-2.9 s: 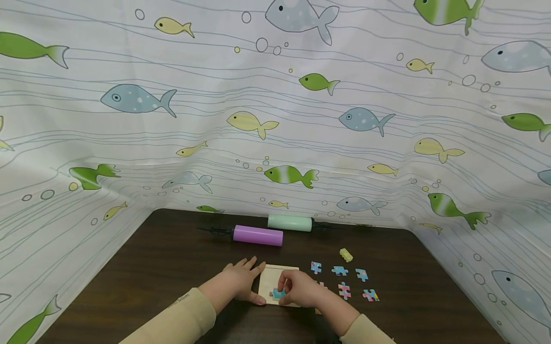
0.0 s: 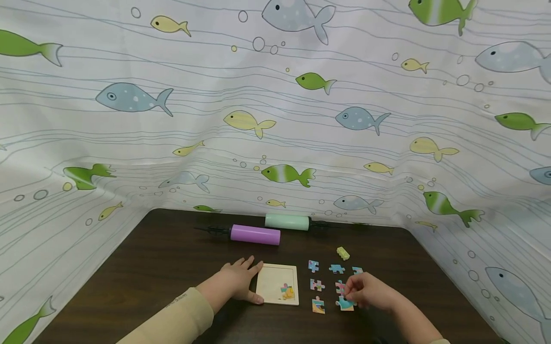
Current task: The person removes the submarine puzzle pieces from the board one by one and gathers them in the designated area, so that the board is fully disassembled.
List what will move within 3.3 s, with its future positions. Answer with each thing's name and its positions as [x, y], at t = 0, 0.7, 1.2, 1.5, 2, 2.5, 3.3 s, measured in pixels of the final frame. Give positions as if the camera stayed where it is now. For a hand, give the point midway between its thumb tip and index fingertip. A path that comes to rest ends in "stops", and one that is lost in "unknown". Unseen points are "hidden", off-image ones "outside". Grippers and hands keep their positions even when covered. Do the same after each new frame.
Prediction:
orange and blue corner puzzle piece: [288, 292] [288, 292] [288, 292] [288, 293] [289, 293] [290, 294] [368, 309]
right hand: [342, 300] [321, 297] [283, 294] [283, 298] [282, 297] [286, 289] [365, 304]

